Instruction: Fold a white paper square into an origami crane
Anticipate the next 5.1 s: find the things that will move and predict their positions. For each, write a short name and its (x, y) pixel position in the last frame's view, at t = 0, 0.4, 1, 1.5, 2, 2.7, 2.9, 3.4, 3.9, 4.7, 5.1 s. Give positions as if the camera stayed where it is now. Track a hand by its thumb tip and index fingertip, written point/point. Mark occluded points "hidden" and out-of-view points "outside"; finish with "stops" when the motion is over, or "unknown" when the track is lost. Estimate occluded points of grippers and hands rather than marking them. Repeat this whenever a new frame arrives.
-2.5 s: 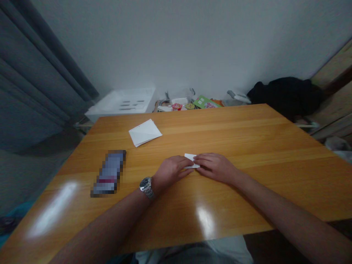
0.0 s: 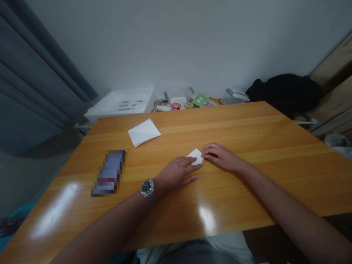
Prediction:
right hand: (205, 157)/(202, 159) (203, 155)/(202, 155) (202, 153)/(203, 154) (201, 153)/(202, 154) (200, 153)/(202, 154) (200, 152)/(202, 154) (201, 153)/(202, 153) (200, 157)/(205, 154) (203, 150)/(205, 151) (199, 156)/(206, 154) (198, 156)/(203, 153)

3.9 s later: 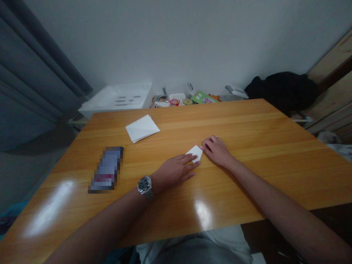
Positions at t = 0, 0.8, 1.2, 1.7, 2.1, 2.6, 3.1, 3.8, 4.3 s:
small folded white origami paper: (195, 153) (194, 154) (195, 154) (192, 160) (189, 156) (189, 156) (187, 157) (190, 155) (192, 155)
left hand: (194, 175)/(200, 165) (194, 180)/(200, 167) (191, 172)/(195, 160) (190, 168)/(192, 158) (189, 163)/(189, 159) (189, 158)/(188, 158) (188, 155)/(188, 155) (191, 166)/(194, 157) (193, 170)/(196, 159)
right hand: (202, 147)/(203, 148) (198, 152)/(204, 151) (197, 153)/(202, 149) (196, 157)/(193, 155) (196, 161)/(192, 160) (194, 164)/(188, 160) (195, 161)/(190, 160) (201, 154)/(195, 154) (201, 152)/(194, 151)

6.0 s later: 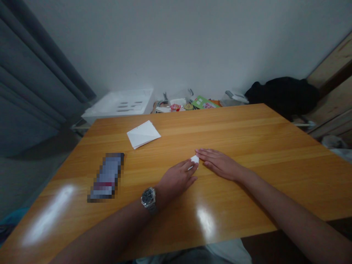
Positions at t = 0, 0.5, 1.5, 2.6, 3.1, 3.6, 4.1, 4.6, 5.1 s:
left hand: (197, 178)/(199, 166) (197, 179)/(199, 166) (197, 180)/(200, 166) (197, 180)/(199, 165) (198, 183)/(199, 165) (199, 182)/(198, 165) (199, 181)/(199, 166) (192, 171)/(191, 160) (193, 173)/(193, 160)
right hand: (205, 164)/(196, 155) (206, 163)/(196, 155) (206, 160)/(198, 153) (208, 157)/(200, 149) (202, 172)/(193, 157) (202, 167)/(193, 156) (205, 158)/(199, 148) (206, 166)/(198, 160) (202, 165)/(196, 163)

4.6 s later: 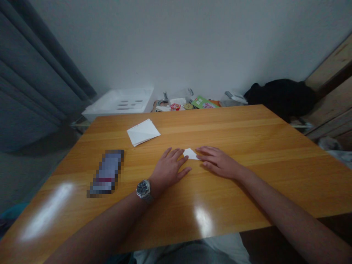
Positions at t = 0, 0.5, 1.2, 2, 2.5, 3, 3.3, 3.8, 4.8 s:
left hand: (190, 169)/(189, 158) (191, 170)/(191, 158) (189, 159)/(185, 150) (189, 156)/(187, 153) (189, 155)/(187, 153) (189, 155)/(189, 154) (189, 154)/(189, 156) (190, 156)/(186, 151) (188, 153)/(187, 155)
right hand: (203, 164)/(196, 158) (200, 162)/(194, 161) (193, 155)/(192, 153) (192, 155)/(193, 155) (193, 154)/(193, 155) stops

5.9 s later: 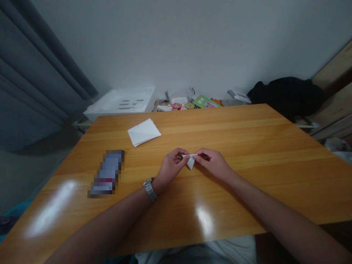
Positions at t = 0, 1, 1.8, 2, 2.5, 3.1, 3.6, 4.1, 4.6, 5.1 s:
left hand: (190, 156)/(189, 156) (191, 156)/(189, 157) (192, 159)/(188, 154) (192, 158)/(188, 154) (191, 161)/(187, 150) (191, 165)/(194, 158) (192, 161)/(190, 163) (189, 164)/(193, 155) (185, 161)/(190, 153) (189, 164)/(193, 164)
right hand: (195, 157)/(193, 160) (196, 154)/(195, 160) (196, 154)/(197, 155) (194, 160)/(195, 152) (198, 153)/(197, 157) (197, 154)/(196, 155) (196, 154)/(195, 156) (196, 157)/(194, 158) (199, 160)/(198, 160) (198, 165)/(195, 164)

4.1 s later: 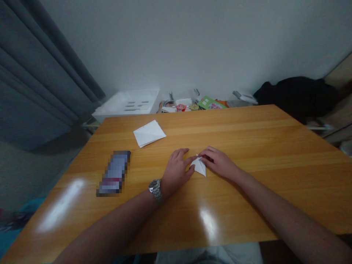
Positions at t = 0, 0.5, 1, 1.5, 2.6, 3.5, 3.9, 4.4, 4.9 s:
small folded white origami paper: (199, 165) (197, 163) (198, 164) (199, 164) (197, 164) (197, 161) (194, 154) (196, 158) (196, 161)
left hand: (194, 165)/(198, 156) (190, 163)/(195, 155) (194, 166)/(198, 166) (199, 172)/(200, 167) (194, 166)/(195, 162) (191, 158)/(190, 160) (193, 151)/(194, 145) (193, 154)/(188, 151) (194, 157)/(193, 156)
right hand: (201, 159)/(199, 159) (204, 162)/(203, 162) (203, 167)/(200, 166) (204, 169)/(202, 168) (202, 162)/(199, 163) (200, 158)/(201, 160) (197, 158)/(196, 154) (196, 159)/(201, 156) (199, 161)/(200, 160)

